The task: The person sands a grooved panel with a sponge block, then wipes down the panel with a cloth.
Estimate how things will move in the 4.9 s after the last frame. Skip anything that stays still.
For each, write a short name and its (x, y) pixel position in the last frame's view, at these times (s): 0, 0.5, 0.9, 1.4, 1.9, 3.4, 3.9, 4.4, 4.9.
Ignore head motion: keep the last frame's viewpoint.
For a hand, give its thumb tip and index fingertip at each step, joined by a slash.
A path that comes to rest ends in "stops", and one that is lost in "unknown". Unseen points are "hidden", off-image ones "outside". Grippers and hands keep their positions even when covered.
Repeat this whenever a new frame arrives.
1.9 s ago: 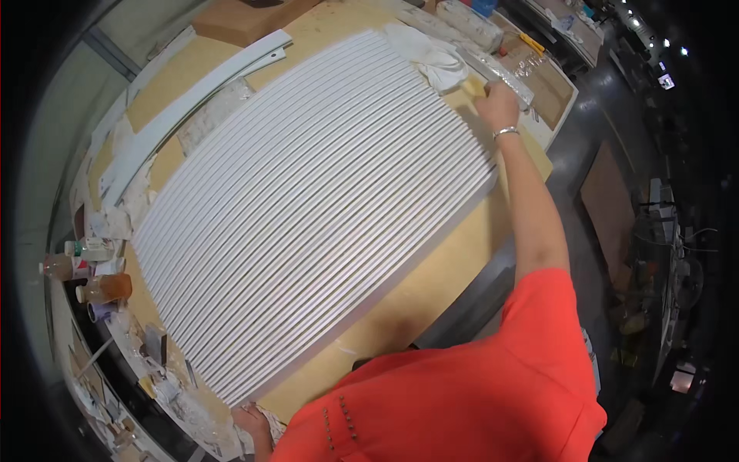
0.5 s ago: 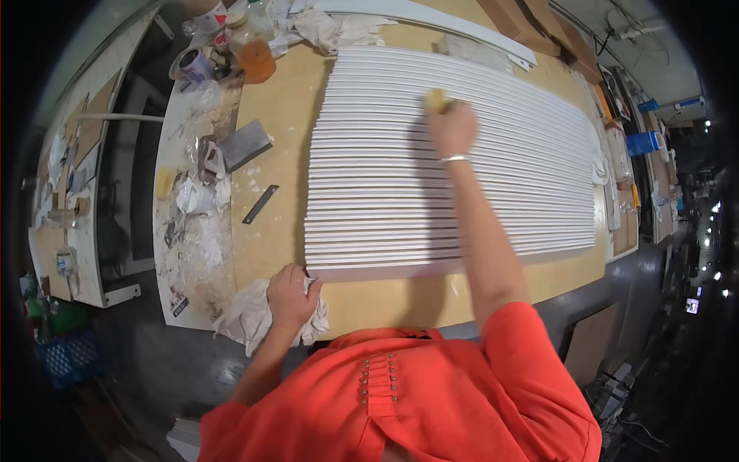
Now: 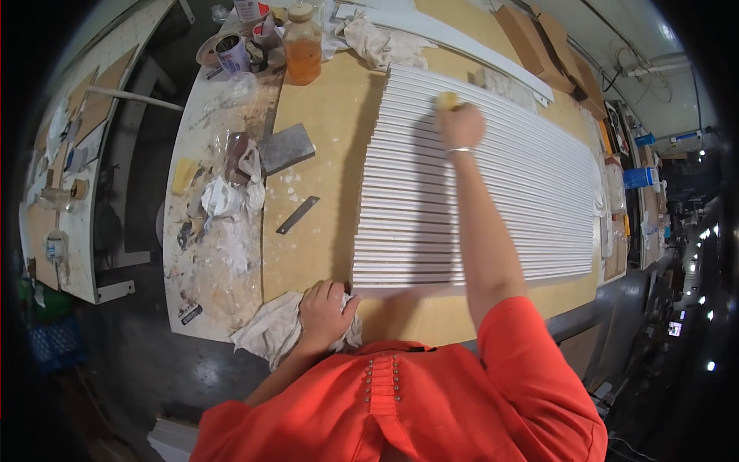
yellow sanding sponge block: (448, 103) (447, 85) (430, 56) (427, 64) (405, 67) (523, 125) (588, 149) (591, 149) (593, 154)
left hand: (357, 299)/(342, 292) (360, 300)/(344, 297) (361, 300)/(343, 301) (361, 302)/(345, 301) (354, 303)/(340, 300) (292, 303)/(274, 289) unknown
right hand: (435, 107)/(446, 115) (428, 83)/(439, 94) (415, 64)/(426, 70) (425, 71)/(438, 76) (412, 77)/(420, 77) (527, 134)/(529, 132) (587, 155)/(590, 156) (591, 155)/(592, 155) (593, 158)/(595, 158)

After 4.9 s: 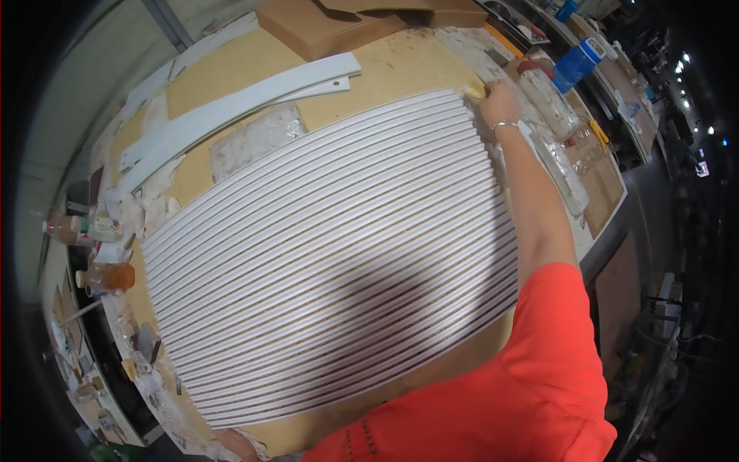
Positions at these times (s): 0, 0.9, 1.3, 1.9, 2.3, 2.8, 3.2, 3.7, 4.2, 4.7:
yellow sanding sponge block: (475, 90) (438, 111) (438, 121) (150, 282) (195, 210) (155, 214) (133, 246) (143, 277) (154, 250) (156, 235)
left hand: (222, 427)/(212, 422) (222, 428)/(212, 421) (224, 425)/(218, 419) (235, 422)/(230, 419) (244, 422)/(235, 421) stops
right hand: (476, 96)/(483, 92) (450, 116)/(458, 112) (438, 128)/(447, 130) (161, 289)/(165, 282) (184, 223)/(202, 217) (156, 233)/(167, 228) (140, 254)/(149, 247) (144, 285)/(151, 278) (158, 251)/(156, 242) (160, 230)/(154, 224)

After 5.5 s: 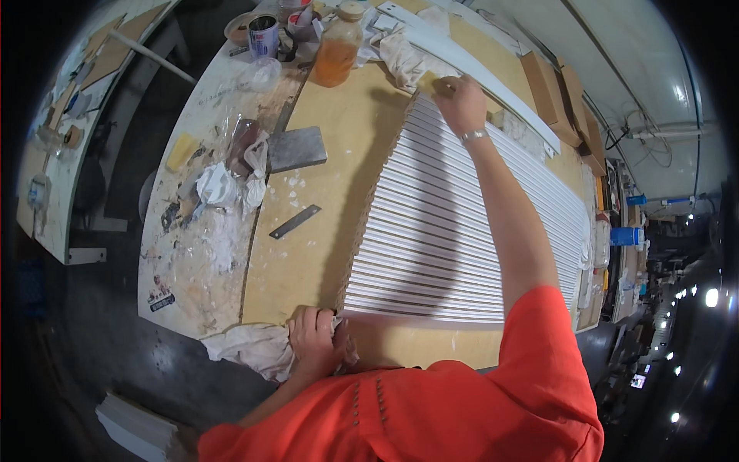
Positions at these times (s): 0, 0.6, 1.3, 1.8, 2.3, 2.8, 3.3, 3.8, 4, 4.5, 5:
yellow sanding sponge block: (432, 84) (427, 113) (411, 123) (416, 125) (397, 148) (404, 144) (410, 135) (437, 143) (451, 131) (414, 112) (419, 116)
right hand: (445, 97)/(446, 86) (434, 126)/(428, 111) (429, 124)/(419, 114) (430, 135)/(428, 123) (411, 156)/(404, 141) (421, 150)/(419, 139) (419, 146)/(412, 134) (440, 155)/(446, 147) (448, 145)/(456, 140) (428, 118)/(422, 107) (425, 130)/(433, 125)

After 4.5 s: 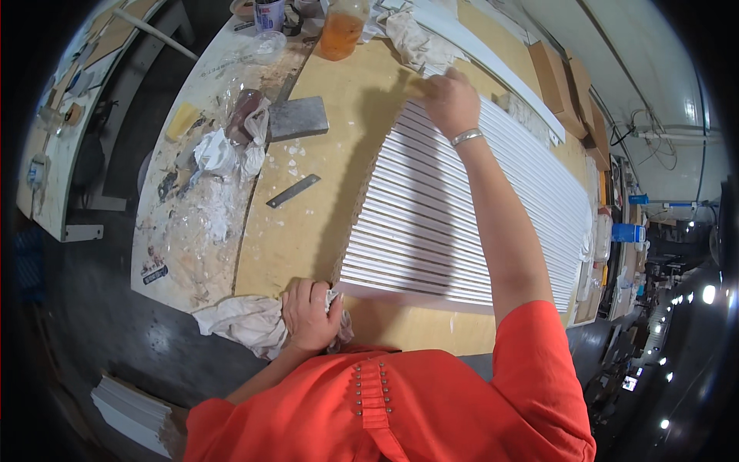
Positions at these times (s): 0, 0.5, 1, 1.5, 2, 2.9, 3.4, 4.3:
yellow sanding sponge block: (418, 88) (423, 93) (541, 178) (436, 149) (424, 158) (548, 189) (563, 207) (588, 200)
left hand: (338, 299)/(326, 290) (338, 299)/(326, 290) (337, 297)/(327, 287) (336, 294)/(324, 285) (326, 288)/(315, 281) (290, 286)/(285, 277) (286, 288)/(279, 271) (278, 292)/(271, 266)
right hand: (431, 94)/(425, 84) (428, 106)/(436, 102) (530, 181)/(539, 186) (433, 159)/(443, 162) (422, 174)/(436, 172) (546, 196)/(551, 199) (561, 211)/(563, 213) (581, 197)/(584, 204)

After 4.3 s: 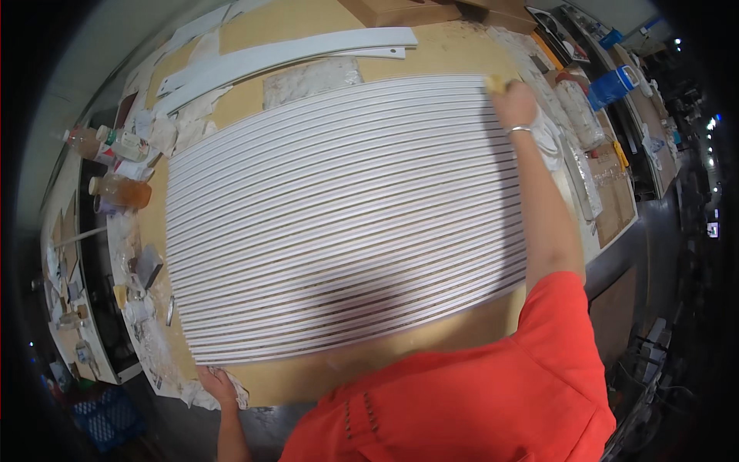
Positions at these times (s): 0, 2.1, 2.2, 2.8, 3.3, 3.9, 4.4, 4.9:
yellow sanding sponge block: (497, 85) (528, 113) (499, 119) (519, 141) (382, 181) (497, 182) (458, 178) (395, 199)
left hand: (215, 370)/(202, 355) (210, 370)/(198, 356) (208, 371)/(195, 357) (208, 367)/(198, 355) (207, 364)/(198, 353) (206, 357)/(196, 348) (207, 356)/(196, 348) (216, 356)/(207, 350)
right hand: (481, 89)/(497, 93) (521, 121)/(528, 120) (505, 125)/(510, 119) (516, 150)/(524, 150) (389, 196)/(394, 194) (501, 189)/(508, 192) (457, 188)/(466, 188) (379, 211)/(401, 213)

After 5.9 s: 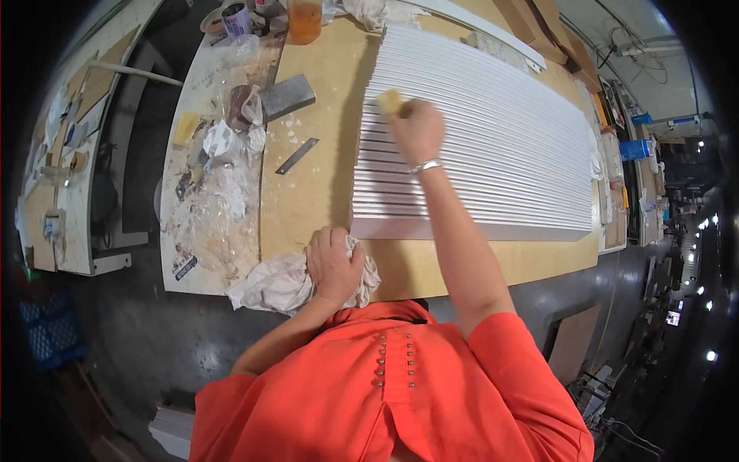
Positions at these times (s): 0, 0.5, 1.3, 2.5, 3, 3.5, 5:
yellow sanding sponge block: (391, 104) (354, 153) (232, 163) (322, 96) (348, 73) (371, 77) (379, 44)
crumpled white cloth: (291, 281) (291, 281) (307, 276) (500, 161) stops
left hand: (357, 246)/(345, 234) (313, 167)/(326, 156) (217, 186)/(229, 156) (327, 115)/(329, 96) (345, 87)/(344, 72) (355, 80)/(360, 62) (362, 47)/(366, 33)
right hand: (390, 108)/(404, 118) (364, 158)/(351, 139) (318, 296)/(303, 289) (512, 170)/(508, 152) (511, 175)/(509, 156) stops

